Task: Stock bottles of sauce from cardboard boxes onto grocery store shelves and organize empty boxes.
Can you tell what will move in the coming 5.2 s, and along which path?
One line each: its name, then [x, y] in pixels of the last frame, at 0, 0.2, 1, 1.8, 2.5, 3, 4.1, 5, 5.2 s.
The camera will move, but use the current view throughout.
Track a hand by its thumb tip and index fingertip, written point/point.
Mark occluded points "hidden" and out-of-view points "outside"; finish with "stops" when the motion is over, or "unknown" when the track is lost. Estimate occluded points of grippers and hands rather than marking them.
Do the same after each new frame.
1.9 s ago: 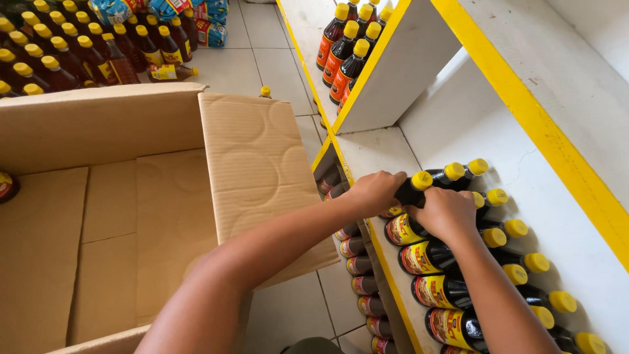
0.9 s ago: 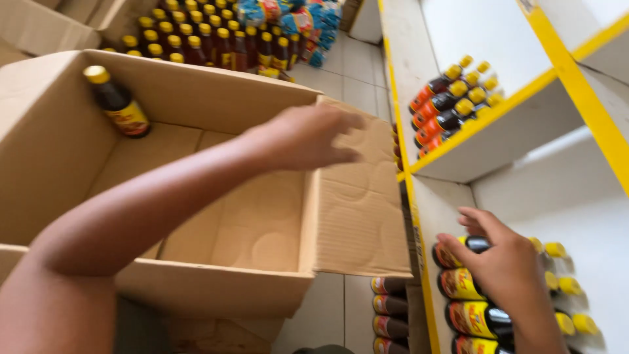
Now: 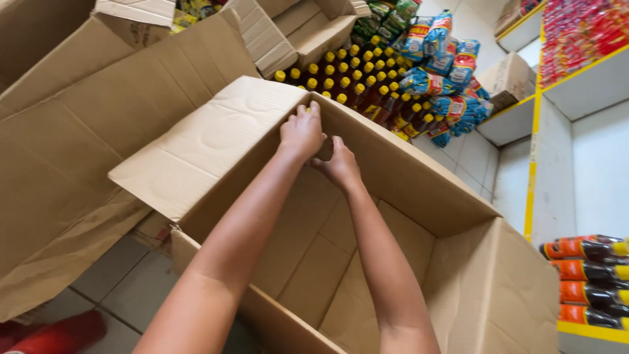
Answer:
yellow-label soy sauce bottle: [319, 141] [317, 139] [351, 159] outside outside outside outside outside outside
left hand: [324, 137]/[311, 102] [321, 129]/[313, 98] [352, 153]/[352, 142] outside outside outside outside outside outside
right hand: [307, 163]/[329, 139] [302, 151]/[320, 133] [333, 167]/[351, 156] outside outside outside outside outside outside

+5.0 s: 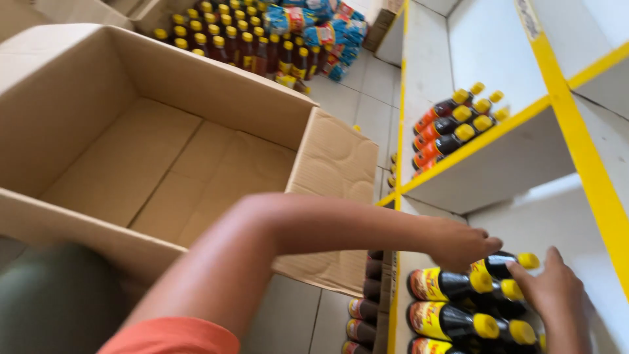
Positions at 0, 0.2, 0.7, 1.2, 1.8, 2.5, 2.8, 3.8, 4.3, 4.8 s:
large open cardboard box: [167, 157] [167, 157] [167, 157] [188, 176] [180, 133] outside [29, 38] hidden hidden hidden
smooth brown cardboard sheet: hidden hidden hidden hidden hidden [222, 187] [222, 187] [222, 187] [233, 224] [217, 193]
ribbed cardboard sheet: hidden hidden hidden hidden hidden [161, 190] [161, 190] [161, 190] [161, 190] [179, 201]
left hand: [470, 273]/[491, 251] [346, 259]/[368, 223] [212, 308]/[224, 262] [149, 289]/[172, 263] [128, 193]/[142, 175] [33, 47]/[47, 33] outside/[6, 47] unknown
right hand: [508, 265]/[548, 256] [482, 247]/[515, 230] [285, 237]/[291, 179] [286, 270]/[285, 260] [301, 208]/[297, 175] [240, 132]/[241, 102] [242, 137]/[240, 105] [272, 135]/[281, 110] [271, 222]/[290, 201] [269, 212]/[276, 196]

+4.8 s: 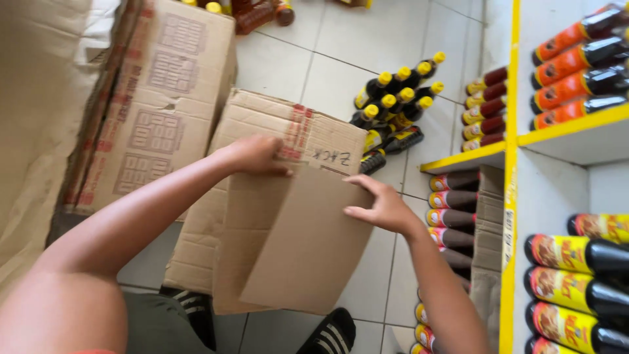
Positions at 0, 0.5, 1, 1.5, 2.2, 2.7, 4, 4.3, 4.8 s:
smooth brown cardboard sheet: [310, 241] [301, 235] [376, 225] [394, 259] [380, 222] stops
ribbed cardboard sheet: [251, 236] [262, 236] [363, 227] [383, 263] hidden hidden hidden hidden [377, 171]
printed cardboard box with red tape: [152, 108] [152, 108] [152, 108] [152, 108] [152, 108] [131, 124] [161, 136] [170, 134] [165, 78]
left hand: [286, 172]/[275, 156] [299, 136]/[301, 153] [304, 126]/[302, 126] [286, 140]/[287, 118] [182, 113]/[183, 96] [110, 102]/[104, 104] [230, 123]/[212, 107] [145, 120]/[142, 96] [327, 161]/[320, 124]
right hand: [347, 212]/[346, 183] [326, 206]/[324, 167] [416, 190]/[410, 180] [408, 219]/[409, 221] [397, 212]/[396, 195] [404, 184]/[405, 172] [411, 177]/[412, 167] [396, 207]/[398, 197] [383, 201]/[384, 189]

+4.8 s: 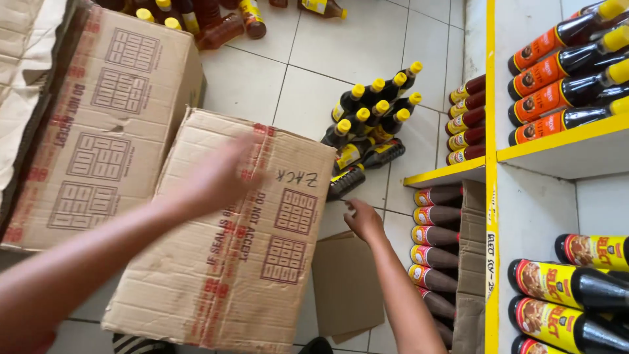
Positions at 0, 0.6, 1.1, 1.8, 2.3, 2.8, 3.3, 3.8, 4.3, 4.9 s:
cardboard box marked ZACK: [228, 236] [228, 236] [228, 236] [228, 236] [235, 171] [227, 140] [247, 128] [247, 116] [239, 119] [231, 122]
yellow-label soy sauce bottle: [346, 182] [316, 162] [330, 161] [385, 165] [366, 204] stops
left hand: [267, 178]/[260, 138] [335, 155]/[318, 155] [327, 175]/[308, 170] [364, 193]/[375, 164] [182, 273]/[211, 241] [175, 250]/[204, 227] [193, 213]/[225, 192] [209, 193]/[234, 169] [214, 180]/[234, 149] [216, 166]/[231, 133]
right hand: [346, 215]/[348, 202] [320, 173]/[323, 154] [331, 176]/[327, 159] [372, 173]/[389, 170] [304, 271]/[308, 255] unknown

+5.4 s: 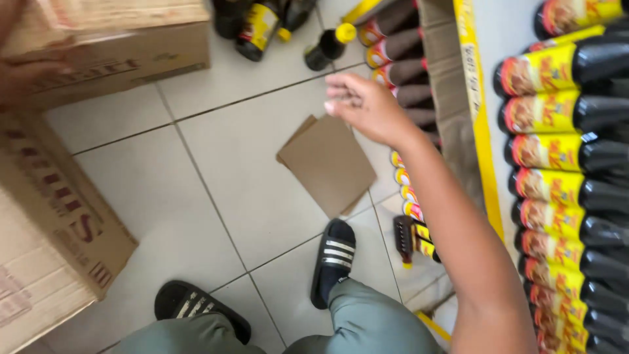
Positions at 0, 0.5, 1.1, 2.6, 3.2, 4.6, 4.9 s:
cardboard box marked ZACK: outside [88, 23] stops
orange-label fish sauce bottle: [404, 239] [404, 239] [382, 259] outside outside outside outside
right hand: [328, 111]/[328, 83] [379, 239]/[377, 232] [385, 228]/[365, 222] outside outside outside outside

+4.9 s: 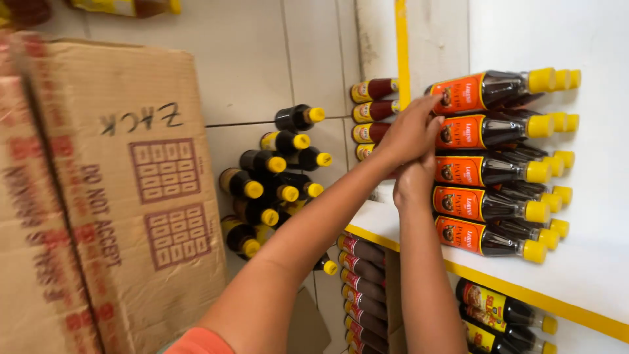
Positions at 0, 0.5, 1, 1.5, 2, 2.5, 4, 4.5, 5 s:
yellow-label soy sauce bottle: [323, 264] [323, 264] [297, 239] [298, 234] [305, 240] [408, 274] [498, 294] [499, 293] [503, 292]
orange-label fish sauce bottle: [484, 91] [467, 106] [467, 106] [467, 106] [467, 106] [467, 106] hidden hidden hidden
left hand: [439, 120]/[438, 94] [360, 177]/[361, 172] [279, 234]/[300, 224] [275, 237]/[277, 229] [288, 247]/[300, 228] [375, 283]/[380, 260] [459, 294]/[458, 276] [461, 292]/[461, 276] [464, 289]/[468, 273]
right hand: [411, 139]/[415, 122] [369, 241]/[371, 220] [292, 262]/[294, 248] [302, 259]/[308, 240] [286, 255]/[300, 242] [368, 279]/[382, 268] [439, 303]/[464, 297] [443, 304]/[465, 296] [447, 303]/[467, 291]

